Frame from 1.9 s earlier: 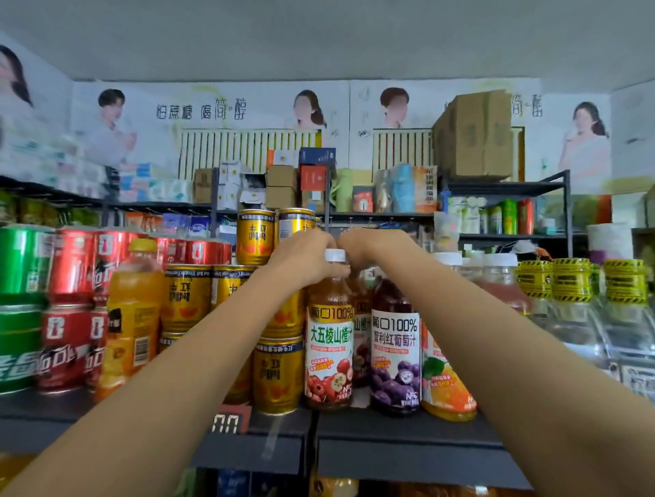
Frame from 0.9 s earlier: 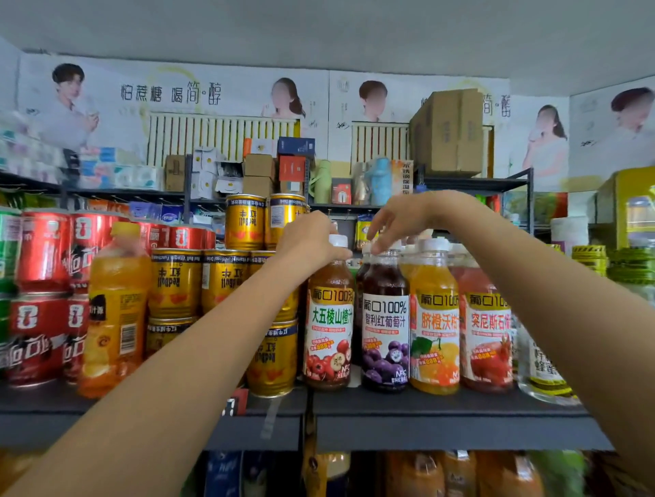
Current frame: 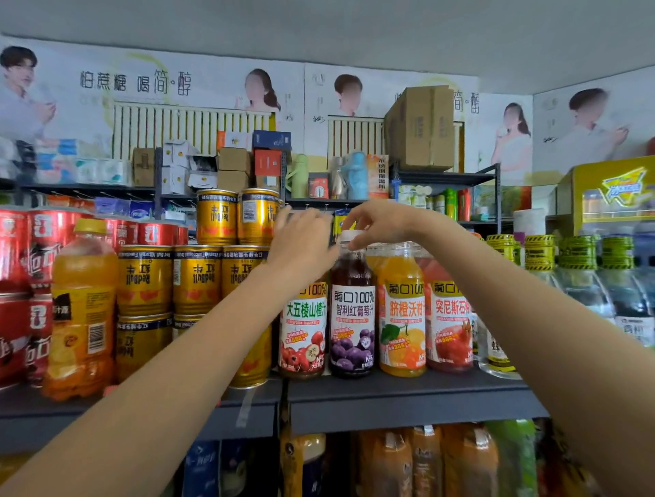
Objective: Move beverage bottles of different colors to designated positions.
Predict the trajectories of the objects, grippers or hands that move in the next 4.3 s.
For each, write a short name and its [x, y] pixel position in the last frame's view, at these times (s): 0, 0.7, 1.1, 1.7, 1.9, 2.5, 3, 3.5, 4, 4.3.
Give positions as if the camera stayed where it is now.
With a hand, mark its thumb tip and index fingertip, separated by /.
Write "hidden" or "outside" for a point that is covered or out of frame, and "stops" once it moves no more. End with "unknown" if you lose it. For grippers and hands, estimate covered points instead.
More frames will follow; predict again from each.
hawthorn juice bottle: [304, 313] [304, 311] [304, 311] [305, 309] [304, 307] [306, 304] [306, 304] [306, 304] [307, 301] [310, 299]
purple grape juice bottle: [352, 307] [359, 306] [356, 307] [357, 309] [357, 307] [354, 288] [354, 288] [357, 298] [356, 307] [356, 307]
left hand: [341, 238]/[330, 214] [373, 240]/[365, 234] [364, 233]/[358, 224] [324, 238]/[315, 228] [317, 243]/[311, 229] [406, 318]/[410, 258] [398, 329]/[405, 266] [382, 362]/[388, 314] [340, 372]/[318, 330] [333, 364]/[327, 322]
right hand: [346, 245]/[340, 227] [389, 249]/[382, 227] [368, 232]/[365, 211] [336, 270]/[330, 242] [335, 271]/[328, 237] [441, 310]/[441, 243] [438, 324]/[428, 263] [441, 331]/[450, 289] [389, 352]/[409, 327] [349, 352]/[380, 331]

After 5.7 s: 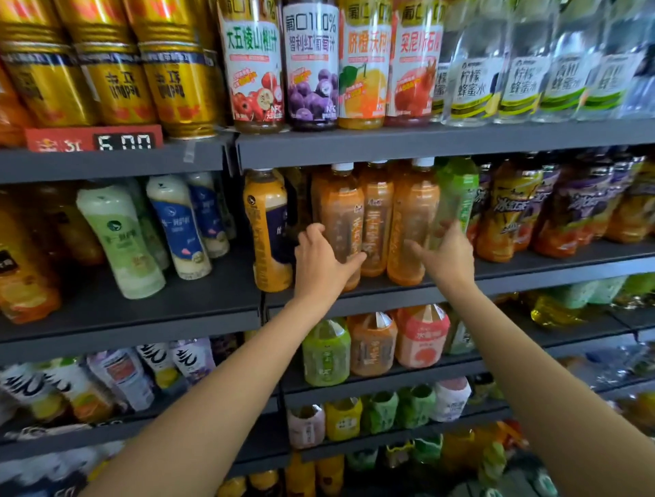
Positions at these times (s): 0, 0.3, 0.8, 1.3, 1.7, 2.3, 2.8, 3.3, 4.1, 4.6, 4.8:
orange jasmine tea bottle: [341, 225] [342, 225] [355, 225] [355, 225] [347, 223] [312, 234] [310, 233] [323, 228] [340, 223] [329, 230] [324, 232]
orange jasmine tea bottle: [412, 223] [411, 222] [392, 226] [379, 211] [377, 218] [372, 218] [349, 223] [383, 220] [378, 219] [362, 223] [355, 222]
orange jasmine tea bottle: hidden hidden [418, 195] [432, 218] [437, 213] stops
left hand: [363, 253]/[322, 224] [358, 258]/[315, 238] [390, 258]/[373, 237] [401, 253]/[393, 223] [365, 239]/[317, 230] [331, 252]/[297, 235] [328, 252]/[297, 235] [339, 248]/[309, 231] [355, 239]/[327, 221] [343, 253]/[322, 232] [337, 256]/[317, 234]
right hand: [406, 240]/[440, 228] [399, 259]/[424, 244] [391, 262]/[413, 239] [412, 252]/[433, 230] [418, 250]/[446, 229] [356, 237]/[388, 220] [336, 249]/[363, 229] [368, 241]/[397, 227] [365, 240]/[392, 222] [348, 246]/[360, 227] [340, 249]/[358, 228]

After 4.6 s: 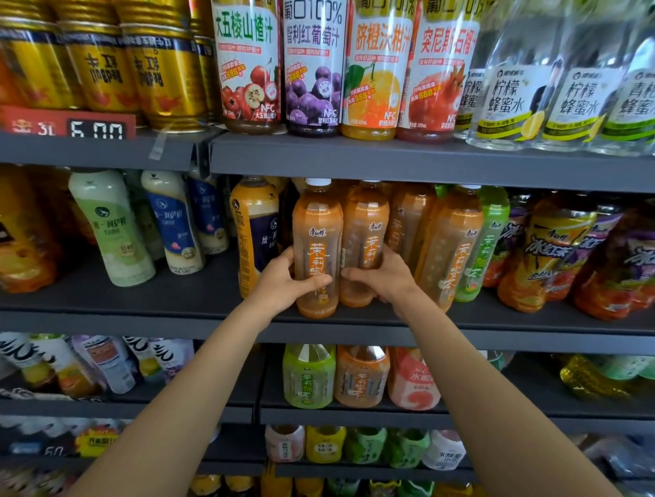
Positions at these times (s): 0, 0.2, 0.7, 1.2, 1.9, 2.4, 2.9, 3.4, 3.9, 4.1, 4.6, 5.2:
orange jasmine tea bottle: [317, 248] [311, 250] [308, 251] [317, 248] [339, 239] [318, 209] stops
orange jasmine tea bottle: [363, 243] [355, 241] [352, 242] [372, 245] [392, 252] [362, 264] [329, 268] [331, 262] stops
orange jasmine tea bottle: [410, 227] [410, 227] [410, 227] [410, 227] [410, 227] [410, 227] [411, 230] [411, 231] [412, 231] [408, 231] [380, 237] [368, 232]
left hand: [331, 275]/[316, 247] [324, 277]/[309, 249] [322, 278]/[307, 249] [329, 273]/[311, 247] [358, 273]/[328, 247] [392, 276]/[359, 251] [355, 287]/[328, 254] [353, 279]/[324, 250] [356, 281]/[326, 250] [355, 280]/[326, 246] [352, 281]/[328, 248] [350, 277]/[329, 245]
right hand: [341, 267]/[362, 247] [332, 269]/[360, 248] [333, 271]/[354, 246] [346, 271]/[382, 265] [369, 287]/[407, 270] [430, 268]/[436, 267] [372, 273]/[383, 252] [375, 282]/[416, 248] [370, 277]/[422, 246] [375, 267]/[423, 242] [361, 263]/[390, 247] [357, 264]/[389, 230]

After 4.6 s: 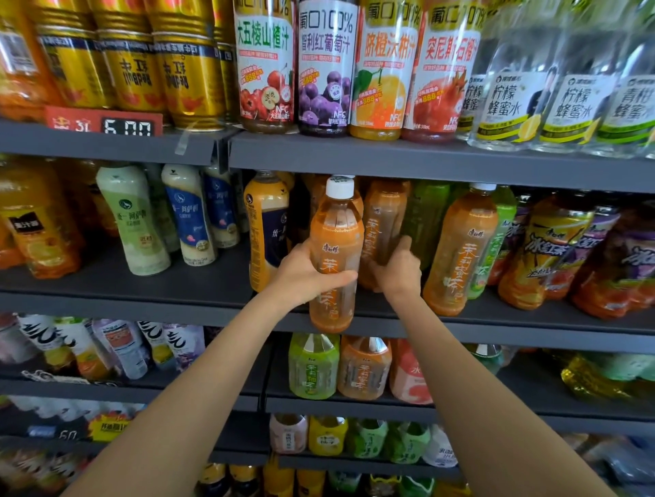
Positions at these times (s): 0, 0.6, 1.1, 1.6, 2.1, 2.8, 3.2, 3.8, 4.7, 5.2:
orange jasmine tea bottle: [319, 200] [319, 200] [319, 200] [319, 200] [319, 200] [319, 200] [319, 200] [332, 234] [324, 232] [324, 232]
orange jasmine tea bottle: [336, 256] [336, 255] [334, 257] [331, 253] [330, 251] [379, 258] [386, 250] [413, 247] [404, 246] [404, 246]
orange jasmine tea bottle: [384, 232] [372, 227] [364, 227] [374, 231] [373, 233] [364, 229] stops
yellow and navy milk tea bottle: [267, 231] [267, 231] [267, 231] [267, 231] [267, 231] [267, 231] [267, 231] [267, 231] [272, 228] [248, 235]
left hand: [356, 272]/[334, 242] [355, 269]/[336, 239] [354, 273]/[331, 243] [349, 266]/[330, 237] [348, 263]/[328, 237] [394, 273]/[364, 244] [357, 257]/[335, 238] [336, 258]/[309, 240] [279, 262]/[264, 247] [236, 273]/[234, 237]
right hand: [366, 258]/[394, 243] [362, 259]/[394, 228] [356, 255]/[392, 228] [366, 257]/[388, 225] [358, 265]/[384, 242] [365, 306]/[375, 264] [367, 280]/[389, 250] [383, 262]/[424, 254] [280, 258]/[289, 232] [272, 247]/[288, 235]

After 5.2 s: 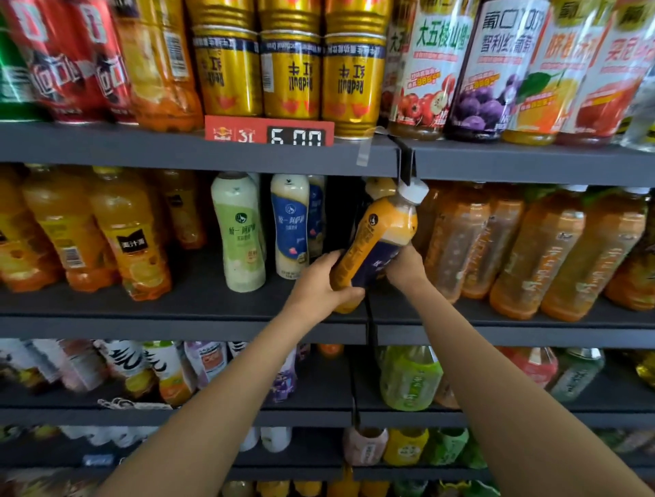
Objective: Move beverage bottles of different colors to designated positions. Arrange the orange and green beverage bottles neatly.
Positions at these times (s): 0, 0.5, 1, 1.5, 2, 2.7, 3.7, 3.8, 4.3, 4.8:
yellow and navy milk tea bottle: [375, 246] [318, 244] [321, 243] [322, 241] [321, 243] [322, 240] [315, 236] [308, 235] stops
yellow and navy milk tea bottle: [379, 195] [380, 232] [381, 240] [407, 249] [374, 240] [358, 226] [344, 220] stops
yellow and navy milk tea bottle: hidden hidden hidden [381, 207] [381, 207] [381, 207] [381, 207] [381, 207] [375, 212] [368, 213]
left hand: [364, 286]/[350, 248] [308, 280]/[300, 254] [328, 281]/[322, 256] [329, 281]/[321, 257] [328, 283]/[322, 258] [327, 280]/[319, 253] [328, 269]/[313, 257] [325, 270]/[302, 256] stops
right hand: [381, 257]/[390, 243] [365, 255]/[389, 240] [368, 272]/[383, 244] [393, 284]/[422, 266] [381, 280]/[404, 252] [343, 247]/[366, 229] [333, 249]/[345, 232] [330, 249]/[341, 229] [362, 227]/[383, 222] [348, 233]/[358, 223]

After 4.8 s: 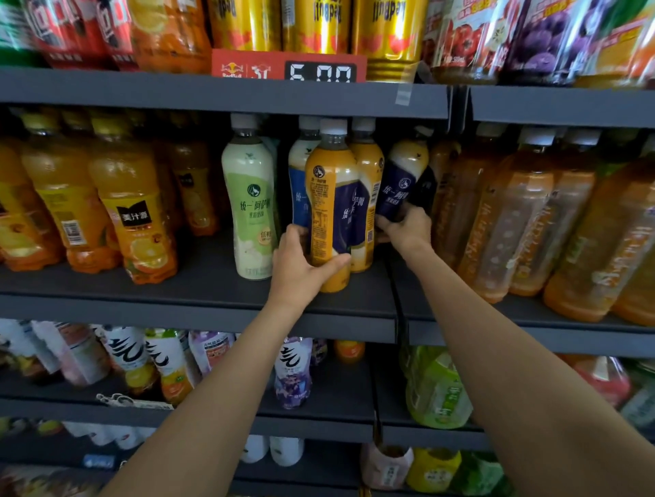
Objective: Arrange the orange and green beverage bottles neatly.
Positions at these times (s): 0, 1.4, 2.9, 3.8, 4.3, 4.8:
yellow and navy milk tea bottle: [332, 207] [337, 203] [336, 208] [361, 206] [364, 207] [391, 152]
yellow and navy milk tea bottle: [401, 184] [382, 180] hidden hidden hidden hidden
yellow and navy milk tea bottle: [436, 184] [436, 184] [412, 205] [425, 221] [441, 228] [350, 219]
left hand: [351, 255]/[317, 238] [355, 252]/[316, 235] [354, 251]/[318, 236] [371, 250]/[343, 227] [352, 248]/[345, 217] [374, 264]/[348, 229]
right hand: [374, 218]/[385, 209] [372, 212]/[374, 203] [387, 204]/[436, 185] [396, 231]/[430, 202] [431, 275]/[427, 234] [339, 249]/[348, 208]

